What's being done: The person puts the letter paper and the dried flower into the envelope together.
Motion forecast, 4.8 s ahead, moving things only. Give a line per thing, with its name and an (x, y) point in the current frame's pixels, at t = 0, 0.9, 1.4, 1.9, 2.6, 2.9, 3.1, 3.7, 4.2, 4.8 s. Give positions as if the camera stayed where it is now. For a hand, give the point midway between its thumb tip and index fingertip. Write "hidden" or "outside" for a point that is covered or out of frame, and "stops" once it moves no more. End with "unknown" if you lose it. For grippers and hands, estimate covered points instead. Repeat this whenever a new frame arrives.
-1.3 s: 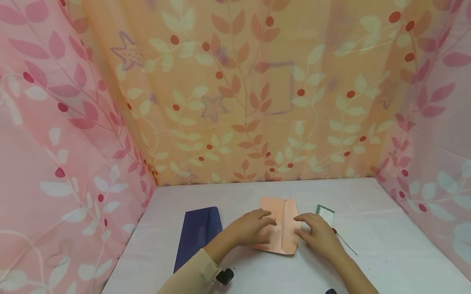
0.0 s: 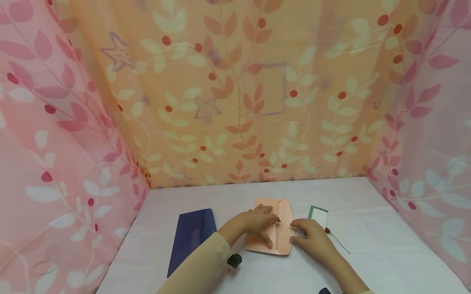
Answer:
right hand: (289, 233) (289, 236) (288, 237) (289, 236) (301, 230) (314, 227) (318, 230) (318, 237) stops

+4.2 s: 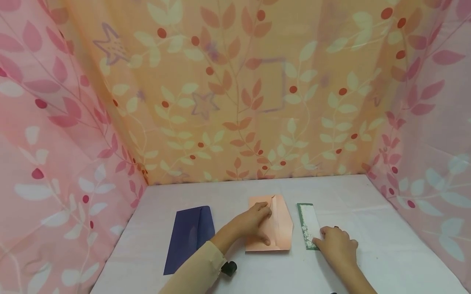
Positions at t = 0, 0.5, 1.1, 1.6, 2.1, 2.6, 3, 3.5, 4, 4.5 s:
folded green-bordered letter paper: (309, 226) (308, 225) (310, 229) (303, 228) (305, 222) (298, 218) (291, 220) (284, 221) (279, 222) (277, 223)
right hand: (318, 239) (318, 237) (318, 237) (313, 233) (314, 228) (307, 223) (300, 225) (293, 226) (287, 228) (283, 226)

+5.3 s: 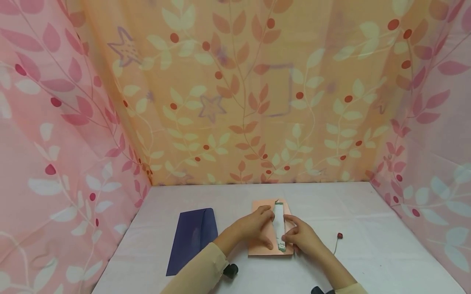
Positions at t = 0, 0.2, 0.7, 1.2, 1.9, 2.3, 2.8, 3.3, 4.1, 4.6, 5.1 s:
right hand: (283, 228) (281, 228) (280, 227) (279, 228) (276, 228) (275, 228) (274, 227) (273, 228) (288, 228) (305, 228) (323, 229)

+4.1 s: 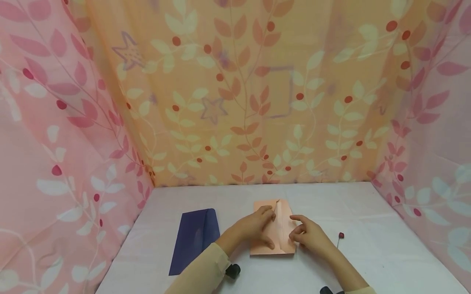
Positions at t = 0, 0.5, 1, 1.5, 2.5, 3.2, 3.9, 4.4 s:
dried red flower with thin stem: (339, 242) (339, 242) (339, 242) (339, 242) (337, 244) (341, 244) (336, 234) (322, 228)
right hand: (290, 228) (306, 228) (324, 229) (339, 229) (339, 237) (340, 237) (334, 226) (322, 220)

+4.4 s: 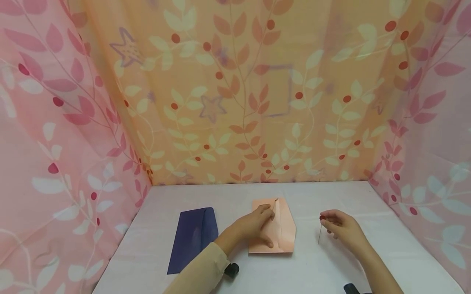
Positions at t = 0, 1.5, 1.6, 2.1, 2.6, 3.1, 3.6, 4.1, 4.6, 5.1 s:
dried red flower with thin stem: (321, 227) (287, 218) (285, 219) (279, 218) hidden hidden hidden hidden hidden hidden
right hand: (320, 219) (290, 210) (289, 211) (281, 214) (275, 215) (270, 217) (271, 220) (271, 220) (273, 219) (278, 219)

